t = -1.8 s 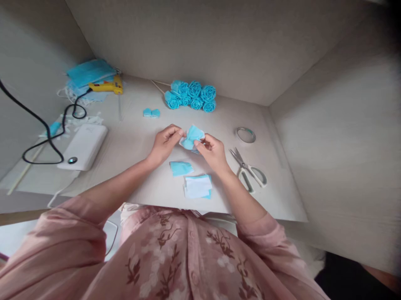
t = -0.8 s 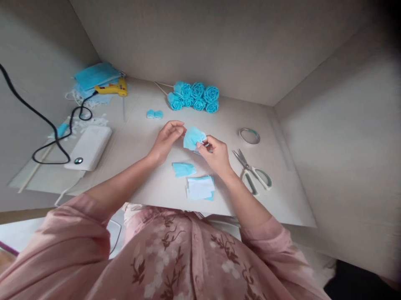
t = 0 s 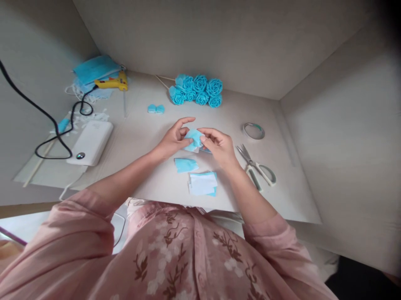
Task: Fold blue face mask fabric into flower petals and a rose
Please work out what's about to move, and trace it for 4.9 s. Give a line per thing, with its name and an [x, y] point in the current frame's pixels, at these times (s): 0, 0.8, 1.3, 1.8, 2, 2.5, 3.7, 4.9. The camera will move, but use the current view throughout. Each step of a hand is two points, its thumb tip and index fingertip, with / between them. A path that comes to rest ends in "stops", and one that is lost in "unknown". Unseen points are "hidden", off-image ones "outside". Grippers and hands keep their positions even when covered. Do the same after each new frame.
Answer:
blue and white mask fabric square: [194, 139] [194, 131] [198, 128] [197, 133] [195, 133] [196, 135] [198, 127] [199, 130]
left hand: [196, 141]/[194, 120] [199, 138]/[193, 145] [188, 122]/[184, 128] [196, 141]/[195, 142] [193, 140]/[194, 142] [195, 140]/[191, 141] [195, 136]/[192, 137] [195, 133]/[188, 136]
right hand: [200, 136]/[196, 131] [202, 133]/[199, 132] [207, 130]/[205, 123] [200, 135]/[197, 127] [200, 135]/[196, 127] [198, 136]/[196, 126] [207, 128]/[200, 131] [199, 137]/[197, 130]

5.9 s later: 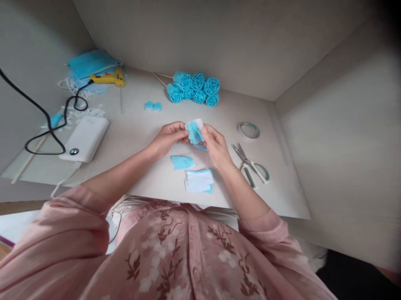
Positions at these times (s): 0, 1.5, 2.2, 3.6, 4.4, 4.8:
blue and white mask fabric square: [195, 131] [195, 140] [196, 143] [192, 145] [192, 135] [190, 134]
right hand: [201, 128]/[193, 125] [197, 134]/[197, 122] [196, 134]/[195, 123] [193, 136]/[191, 125] [198, 133]/[198, 120] [198, 132]/[197, 121]

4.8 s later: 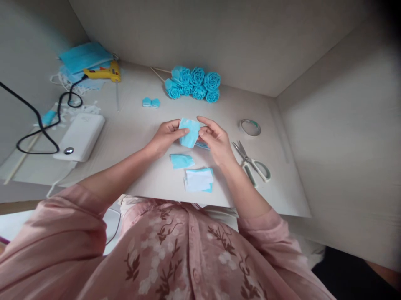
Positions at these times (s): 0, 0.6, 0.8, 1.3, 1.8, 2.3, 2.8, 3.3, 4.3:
blue and white mask fabric square: [189, 133] [189, 130] [190, 130] [198, 128] [191, 127] [198, 135] [217, 127] [209, 141] [203, 144]
left hand: [192, 131]/[189, 130] [189, 127]/[189, 127] [192, 127]/[191, 127] [187, 119]/[188, 128] [189, 129]/[190, 112] [196, 136]/[193, 112] [198, 149]/[203, 142] [200, 169]/[205, 159] [200, 164]/[205, 157]
right hand: [198, 130]/[197, 119] [199, 130]/[197, 118] [202, 126]/[193, 123] [201, 128]/[203, 130] [207, 124]/[203, 120] [204, 125]/[204, 128] [227, 117]/[228, 123] [211, 132]/[213, 137] [215, 131]/[211, 128]

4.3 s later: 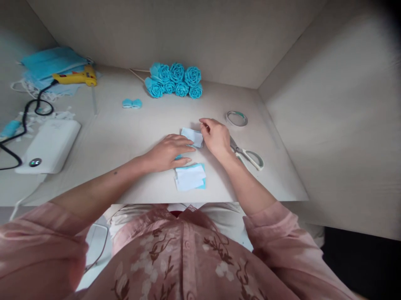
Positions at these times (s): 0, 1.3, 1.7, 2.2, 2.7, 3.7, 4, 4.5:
blue and white mask fabric square: [179, 157] [168, 161] [184, 132] [176, 133] [183, 134] [176, 124] [175, 130] [181, 132]
left hand: [190, 160]/[195, 153] [178, 127]/[179, 133] [178, 123]/[184, 119] [179, 127]/[175, 129] [183, 129]/[175, 130] [178, 122]/[173, 127] [180, 126]/[174, 133] [165, 118]/[171, 124]
right hand: [203, 125]/[198, 123] [176, 156]/[174, 157] [192, 123]/[191, 128] [187, 127]/[185, 137] [189, 129]/[190, 134] [194, 125]/[190, 123] [188, 131]/[187, 128] [191, 129]/[191, 131]

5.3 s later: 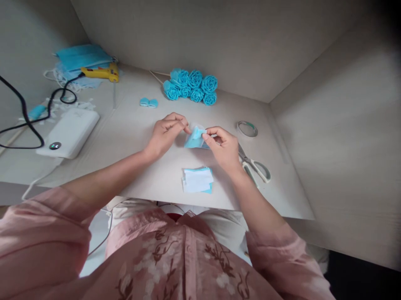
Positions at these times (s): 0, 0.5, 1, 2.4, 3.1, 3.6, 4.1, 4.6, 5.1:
left hand: [186, 122]/[189, 133] [196, 129]/[192, 136] [192, 123]/[186, 129] [192, 131]/[188, 116] [199, 134]/[194, 121] [199, 133]/[194, 122] [200, 133]/[191, 133] [201, 140]/[190, 143] [196, 132]/[189, 138]

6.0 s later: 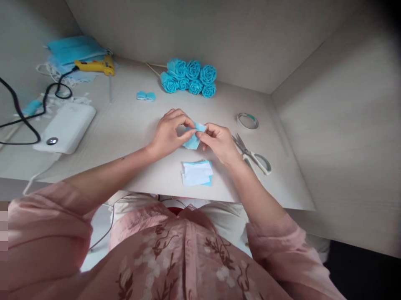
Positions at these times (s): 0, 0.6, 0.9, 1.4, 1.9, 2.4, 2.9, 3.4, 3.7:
blue and white mask fabric square: [194, 136] [194, 136] [196, 137] [197, 137] [197, 136] [197, 136] [200, 131] stops
left hand: [193, 129]/[191, 130] [192, 129]/[191, 131] [195, 131]/[192, 133] [198, 134]/[193, 134] [198, 133]/[192, 135] [200, 132]/[192, 134] [191, 117]/[188, 123] [179, 112]/[175, 123] [179, 109]/[168, 123]
right hand: [193, 132]/[202, 138] [194, 134]/[198, 137] [197, 134]/[205, 139] [199, 134]/[207, 139] [200, 134]/[208, 138] [201, 132]/[209, 137] [203, 128]/[211, 135] stops

